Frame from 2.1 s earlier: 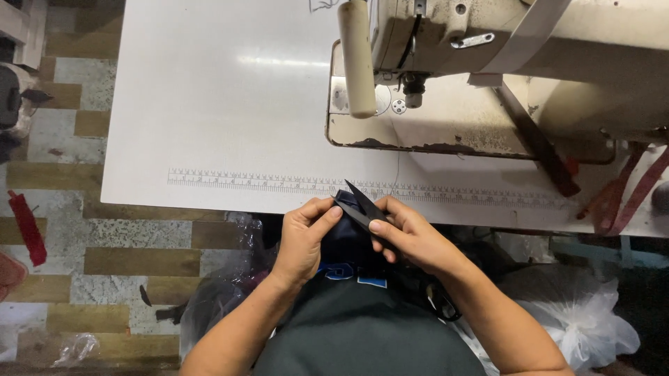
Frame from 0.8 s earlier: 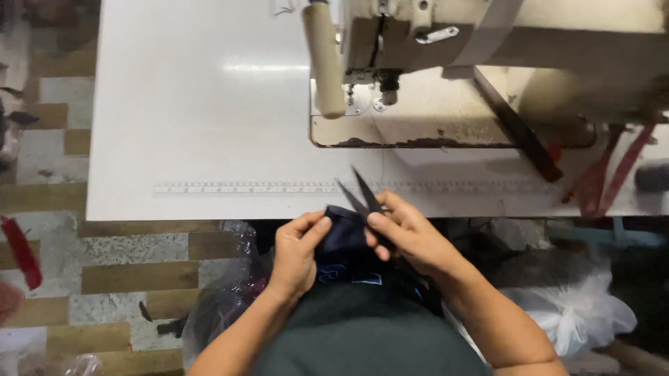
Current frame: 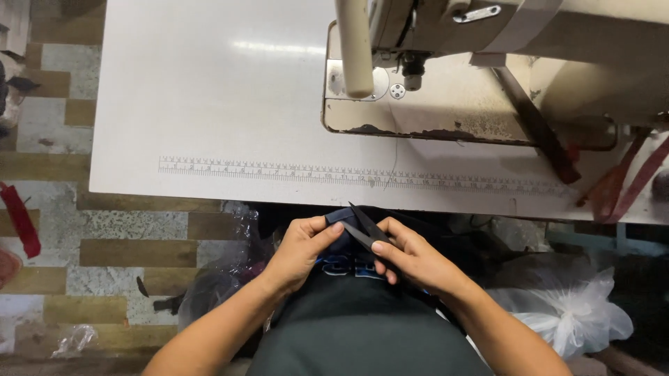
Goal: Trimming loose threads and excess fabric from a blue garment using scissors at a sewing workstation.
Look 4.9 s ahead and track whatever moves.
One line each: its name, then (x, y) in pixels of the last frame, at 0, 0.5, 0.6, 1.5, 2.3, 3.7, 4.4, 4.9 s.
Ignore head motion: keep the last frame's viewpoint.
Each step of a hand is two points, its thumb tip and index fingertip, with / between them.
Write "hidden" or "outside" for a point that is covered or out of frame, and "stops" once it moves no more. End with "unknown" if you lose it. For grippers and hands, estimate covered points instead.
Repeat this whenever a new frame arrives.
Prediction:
black tailor scissors: (380, 242) (390, 240) (387, 242) (399, 240) (379, 208) (396, 246) (404, 247) (398, 247)
navy blue garment: (345, 242) (350, 242) (350, 243) (354, 239) (351, 247) (364, 245) stops
left hand: (348, 226)/(357, 224) (344, 228)/(353, 220) (347, 232)/(355, 222) (342, 228)/(348, 225) (360, 234)/(359, 236) (365, 237)/(370, 227) (366, 229)/(374, 238) (363, 226)/(372, 237)
right hand: (373, 244)/(368, 242) (382, 240)/(376, 240) (379, 244)/(374, 243) (393, 244)/(387, 240) (361, 214)/(366, 197) (389, 249)/(384, 243) (402, 246)/(396, 239) (391, 251)/(384, 245)

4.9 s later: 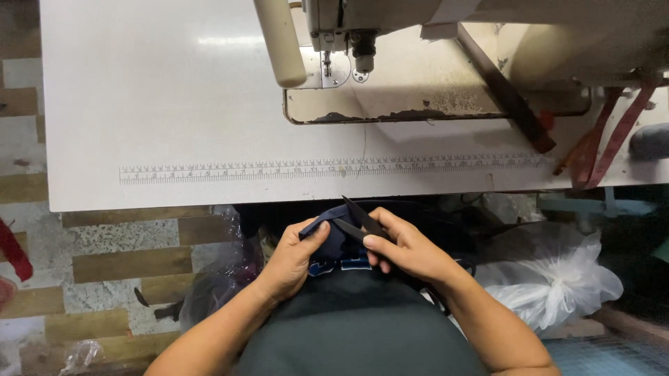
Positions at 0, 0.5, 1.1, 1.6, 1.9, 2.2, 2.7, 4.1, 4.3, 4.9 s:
black tailor scissors: (374, 236) (381, 239) (379, 241) (376, 236) (376, 232) (379, 232) (375, 233) (383, 239) (384, 235) (380, 220)
left hand: (332, 219)/(343, 229) (332, 225)/(341, 234) (330, 229)/(334, 223) (337, 232)/(336, 228) (335, 238)/(335, 229) (329, 232)/(333, 221) (332, 231)/(332, 223) (335, 240)/(336, 228) (333, 241)/(337, 226) (326, 219)/(335, 214)
right hand: (367, 241)/(361, 236) (372, 241)/(367, 236) (368, 244)/(365, 238) (364, 242)/(360, 236) (364, 238)/(359, 232) (369, 238)/(365, 233) (365, 238)/(361, 233) (373, 242)/(369, 236) (374, 238)/(370, 233) (353, 229)/(358, 207)

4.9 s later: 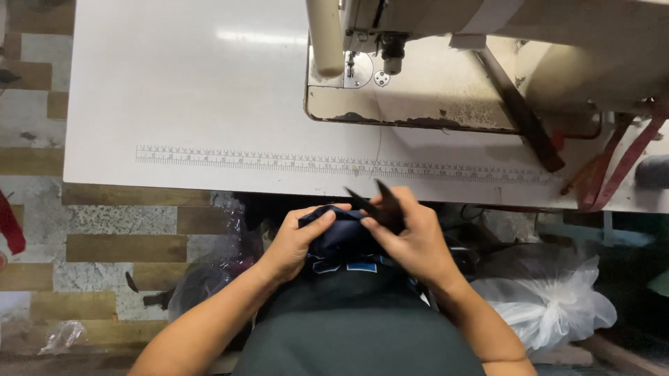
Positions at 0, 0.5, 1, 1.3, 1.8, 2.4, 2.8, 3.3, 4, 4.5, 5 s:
black tailor scissors: (392, 218) (401, 190) (372, 213) (371, 216) (373, 214) (415, 208) (440, 191) (410, 257) (405, 258) (403, 256) (399, 259)
navy blue garment: (343, 235) (345, 235) (332, 233) (331, 234) (334, 233) (369, 228) (384, 222) (380, 231) (371, 241) (369, 239) (365, 242)
left hand: (338, 212)/(347, 209) (334, 209)/(342, 207) (324, 212)/(329, 204) (331, 217)/(332, 210) (327, 211)/(331, 211) (361, 231)/(362, 228) (369, 225)/(373, 222) (369, 231)/(372, 221) (360, 252)/(368, 234) (356, 254)/(362, 235) (350, 250)/(358, 233)
right hand: (364, 224)/(372, 203) (373, 201)/(386, 184) (351, 224)/(355, 206) (351, 228)/(353, 208) (351, 226)/(354, 206) (384, 220)/(392, 191) (418, 196)/(432, 173) (397, 263)/(396, 255) (390, 263)/(387, 254) stops

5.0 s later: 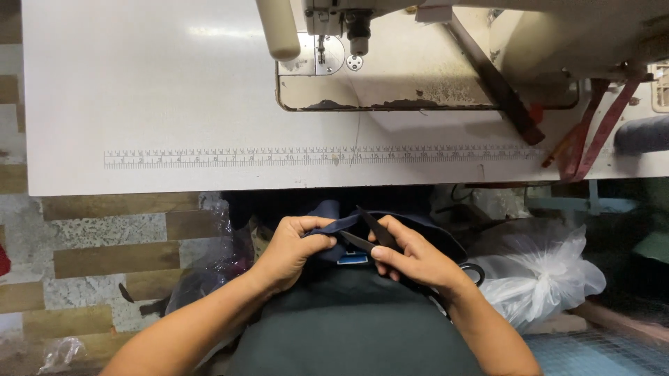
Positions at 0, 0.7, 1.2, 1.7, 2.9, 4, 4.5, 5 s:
black tailor scissors: (385, 245) (379, 242) (426, 239) (469, 127) (315, 196) (314, 200) (327, 182) (321, 204)
navy blue garment: (350, 232) (343, 230) (349, 217) (354, 203) (319, 202) (323, 201) (324, 206) (315, 211)
left hand: (335, 241)/(342, 223) (332, 223)/(336, 216) (300, 214)/(309, 201) (264, 217)/(265, 216) (271, 202)/(270, 191) (274, 216)/(275, 203) (277, 232)/(279, 215) (283, 211)/(286, 200)
right hand: (373, 251)/(369, 244) (369, 246)/(366, 240) (393, 243)/(396, 210) (464, 142)/(469, 117) (303, 207)/(304, 199) (301, 210)/(303, 204) (315, 189)/(316, 187) (312, 212)/(313, 210)

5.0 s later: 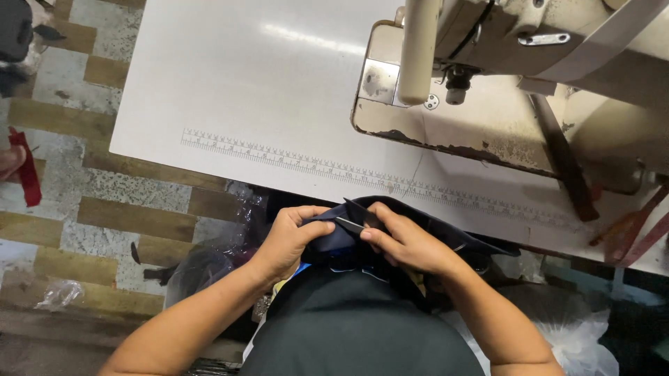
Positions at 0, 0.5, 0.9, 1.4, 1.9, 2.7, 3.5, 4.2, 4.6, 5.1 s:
black tailor scissors: (373, 227) (379, 226) (380, 235) (376, 234) (378, 234) (382, 237) (373, 230) (372, 230) (372, 229) (375, 236)
left hand: (336, 224)/(339, 215) (334, 227)/(342, 215) (339, 223)/(341, 210) (341, 229)/(344, 212) (342, 235)/(344, 215) (331, 221)/(336, 211) (341, 232)/(343, 219) (343, 232)/(344, 212) (337, 238)/(341, 220) (338, 234)/(342, 215)

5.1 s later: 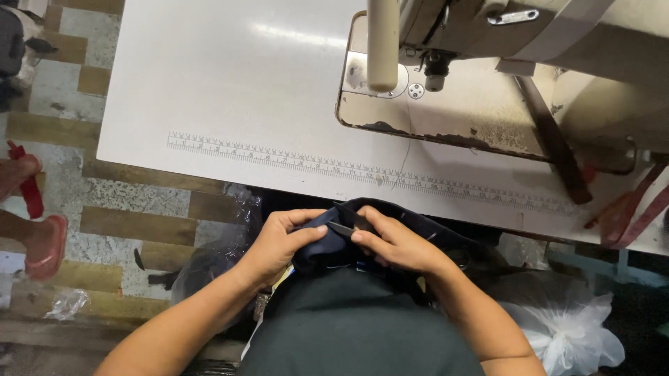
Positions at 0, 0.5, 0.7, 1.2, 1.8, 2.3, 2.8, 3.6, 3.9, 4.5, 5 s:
black tailor scissors: (365, 230) (383, 219) (375, 234) (366, 232) (374, 235) (377, 236) (382, 236) (385, 240) (387, 244) (390, 241) (395, 242)
navy blue garment: (348, 234) (349, 237) (343, 238) (342, 245) (349, 241) (348, 246) (346, 248) (362, 241) stops
left hand: (326, 230)/(331, 210) (316, 242)/(326, 219) (322, 227)/(330, 213) (330, 238)/(335, 222) (342, 239)/(345, 226) (341, 243)/(347, 222) (334, 251)/(349, 225) (361, 242)/(365, 225) (351, 244)/(358, 223) (355, 249)/(361, 225) (345, 255)/(361, 233)
right hand: (355, 233)/(355, 232) (374, 217)/(371, 220) (365, 237)/(362, 235) (356, 235)/(354, 234) (363, 238)/(361, 237) (367, 236)/(363, 234) (373, 236)/(370, 237) (373, 243)/(372, 242) (377, 249)/(376, 246) (379, 241)/(378, 240) (384, 245)/(382, 245)

